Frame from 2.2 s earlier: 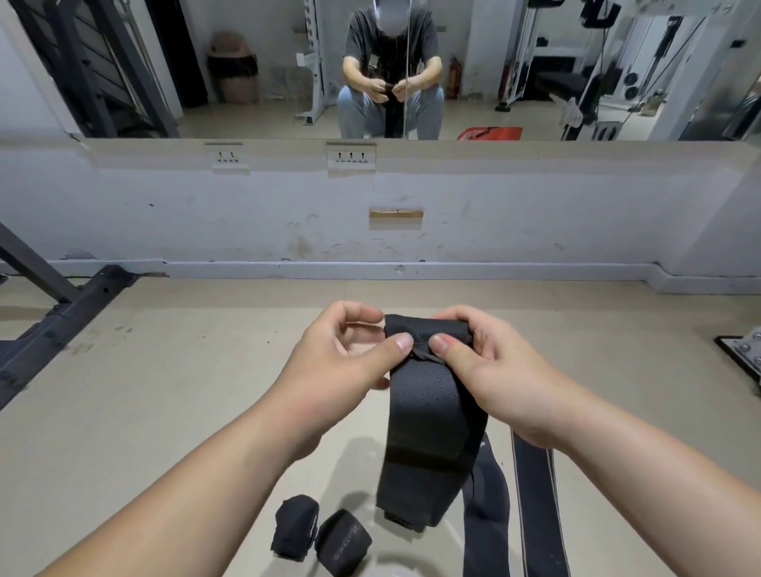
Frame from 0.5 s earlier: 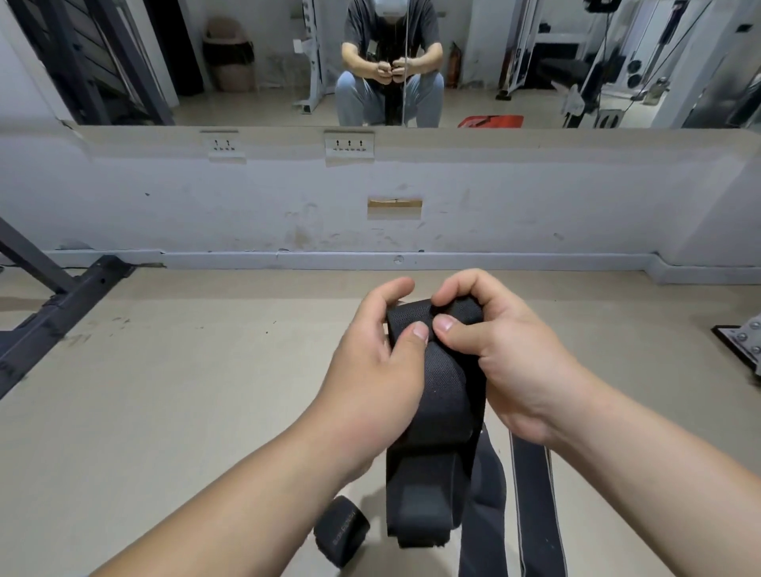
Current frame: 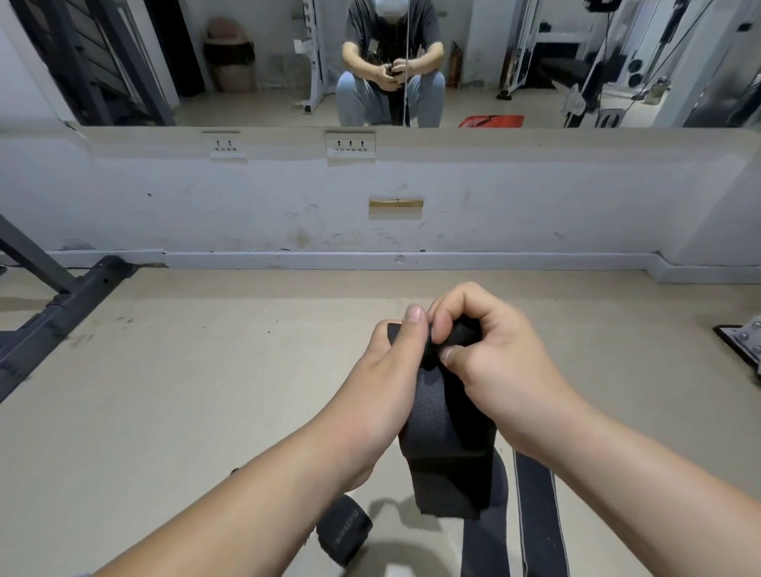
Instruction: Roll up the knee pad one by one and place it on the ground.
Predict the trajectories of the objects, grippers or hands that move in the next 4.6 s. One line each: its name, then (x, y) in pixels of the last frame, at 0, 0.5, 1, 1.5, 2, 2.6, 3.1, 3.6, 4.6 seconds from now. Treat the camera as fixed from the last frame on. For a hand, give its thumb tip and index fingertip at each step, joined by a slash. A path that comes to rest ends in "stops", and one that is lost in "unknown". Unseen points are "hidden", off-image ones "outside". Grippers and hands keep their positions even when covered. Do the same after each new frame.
black knee wrap with yellow lettering: (442, 399) (429, 379) (427, 400) (433, 407) (454, 433) (468, 426) (461, 412) (456, 407) (434, 384)
left hand: (423, 296)/(437, 331) (419, 326)/(421, 307) (412, 368)/(425, 329) (432, 335)/(439, 318) (436, 385)/(469, 339) (433, 378)/(452, 360) (429, 364)/(413, 354) (434, 364)/(442, 361) (437, 372)/(417, 341)
right hand: (450, 364)/(440, 344) (436, 298)/(412, 302) (419, 326)/(406, 329) (422, 342)/(406, 339) (443, 418)/(422, 401) (450, 394)/(435, 401) (430, 382)/(442, 401) (474, 379)/(447, 365) (431, 334)/(433, 305)

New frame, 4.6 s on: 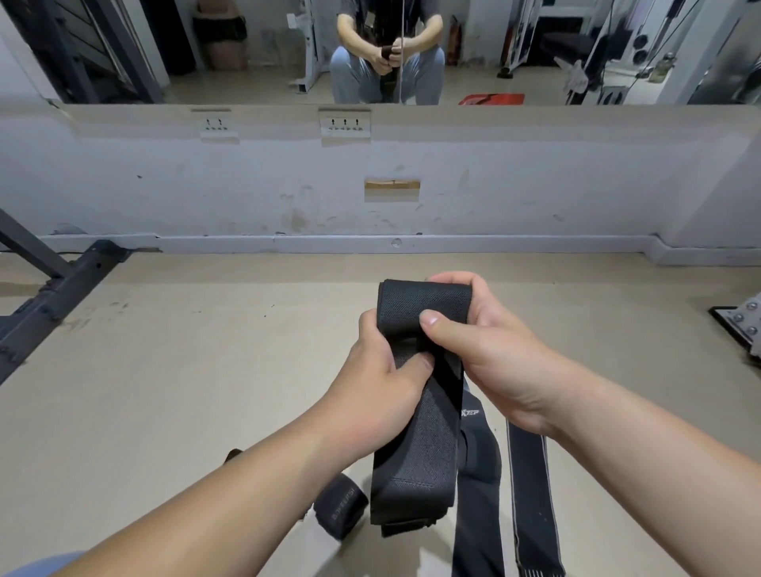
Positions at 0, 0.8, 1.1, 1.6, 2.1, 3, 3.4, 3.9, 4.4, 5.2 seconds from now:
black knee wrap with yellow lettering: (426, 363) (409, 380) (414, 358) (417, 356) (422, 341) (425, 345) (406, 308) (420, 343) (412, 338) (411, 330)
left hand: (429, 351)/(409, 320) (399, 289)/(427, 308) (405, 293)/(398, 274) (394, 280)/(419, 302) (418, 298)/(407, 282) (411, 283)/(417, 297) (391, 290)/(379, 281) (431, 371)/(414, 335) (412, 341)/(394, 315) (404, 284)/(390, 291)
right hand: (423, 313)/(424, 284) (432, 356)/(404, 312) (416, 280)/(386, 314) (412, 334)/(406, 302) (427, 285)/(406, 280) (412, 305)/(404, 285) (408, 346)/(409, 352) (448, 366)/(450, 367) (435, 363)/(453, 360) (414, 326)/(427, 337)

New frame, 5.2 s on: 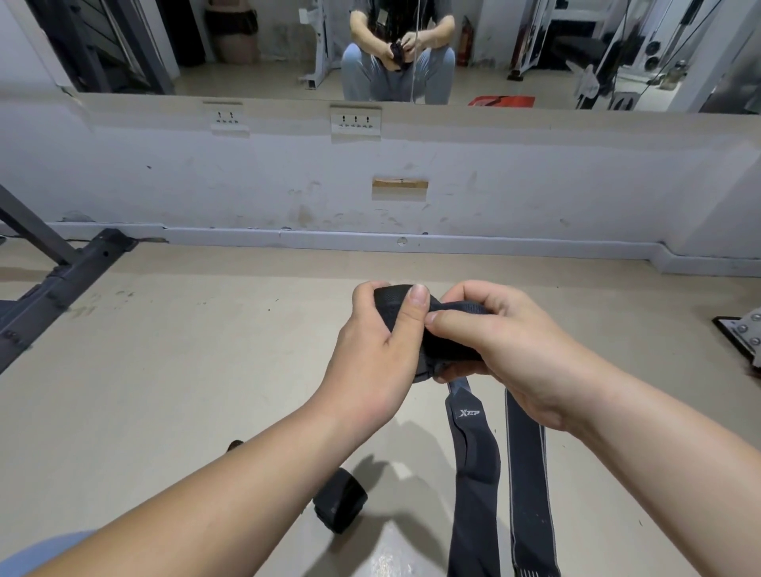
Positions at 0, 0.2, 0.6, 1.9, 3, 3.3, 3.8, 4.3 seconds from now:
black knee wrap with yellow lettering: (422, 327) (416, 337) (413, 345) (422, 334) (410, 344) (396, 390) (339, 514) (269, 490)
rolled black knee wrap with grey lettering: (340, 500) (340, 500) (340, 500) (340, 500) (340, 500) (340, 500) (331, 494) (324, 490)
left hand: (417, 281)/(401, 288) (390, 271)/(392, 284) (417, 264)/(398, 275) (417, 301)/(436, 306) (407, 297)/(430, 328) (429, 386)/(407, 378) (356, 526)/(335, 520) (274, 508)/(250, 497)
right hand: (425, 322)/(437, 334) (441, 310)/(423, 345) (407, 334)/(428, 330) (429, 307)/(429, 325) (421, 333)/(419, 340) (415, 379)/(418, 392) (382, 480)/(387, 495) (319, 505)/(335, 469)

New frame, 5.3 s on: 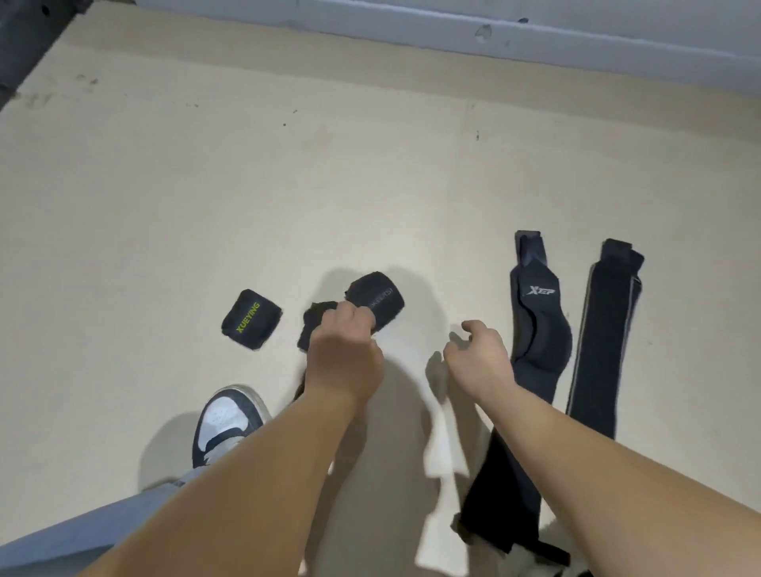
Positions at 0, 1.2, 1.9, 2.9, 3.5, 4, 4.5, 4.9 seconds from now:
black knee wrap with white XTEP logo: (535, 375) (534, 365) (630, 216) (664, 225) (730, 211) (622, 207) (610, 167) outside
rolled black knee wrap with grey lettering: (375, 300) (389, 312) stops
left hand: (362, 343)/(365, 333) (520, 454)/(527, 445) outside unknown
right hand: (455, 344)/(465, 323) (569, 291)/(528, 319) unknown

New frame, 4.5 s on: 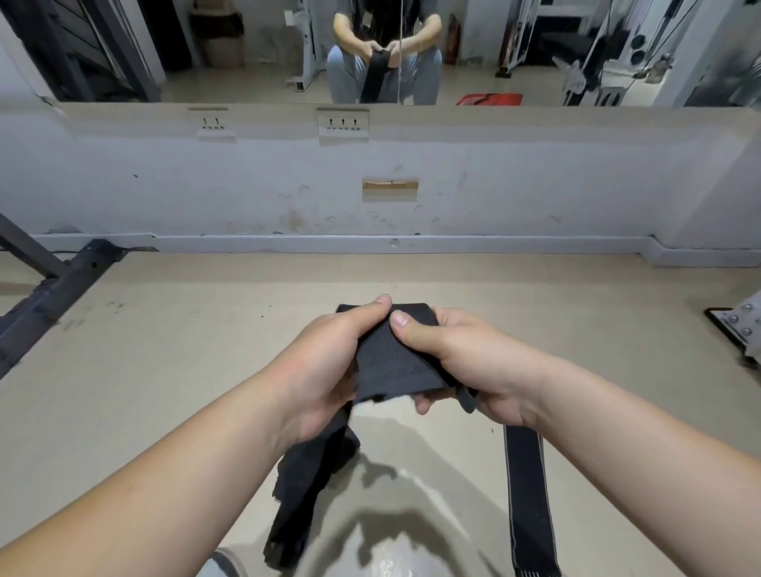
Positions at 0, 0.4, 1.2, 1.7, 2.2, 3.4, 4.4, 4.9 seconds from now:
black knee wrap with white XTEP logo: (392, 355) (437, 329) (388, 366) (405, 360) (403, 362) (412, 377) (414, 385) (421, 381)
left hand: (392, 304)/(416, 332) (376, 311)/(389, 301) (369, 293)/(373, 263) (374, 291)/(383, 266) (387, 302)/(401, 282) (396, 305)/(408, 296) (404, 326)/(423, 316) (395, 313)/(412, 302)
right hand: (387, 317)/(381, 346) (430, 287)/(445, 315) (425, 295)/(399, 302) (423, 294)/(439, 293) (419, 306)/(408, 300) (412, 315)/(402, 293) (421, 319)/(416, 277) (425, 310)/(405, 293)

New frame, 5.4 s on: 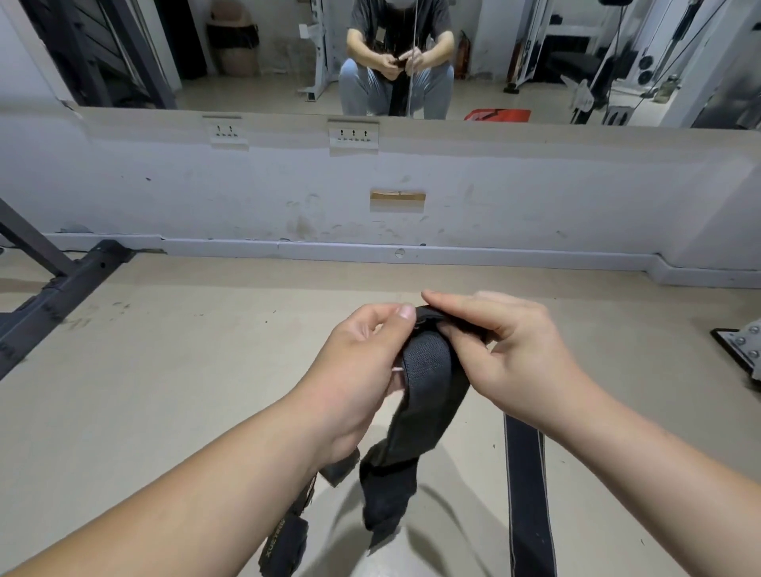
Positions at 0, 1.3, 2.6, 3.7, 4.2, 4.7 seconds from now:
black knee wrap with white XTEP logo: (428, 387) (433, 384) (426, 377) (430, 373) (414, 367) (416, 376)
left hand: (404, 308)/(430, 313) (416, 308)/(425, 324) (419, 324)/(418, 299) (404, 292)/(424, 317) (404, 327)/(406, 288) (403, 300)/(410, 305)
right hand: (447, 321)/(426, 295) (432, 355)/(430, 322) (423, 332)/(422, 309) (430, 318)/(421, 298) (432, 292)/(386, 321) (424, 353)/(406, 302)

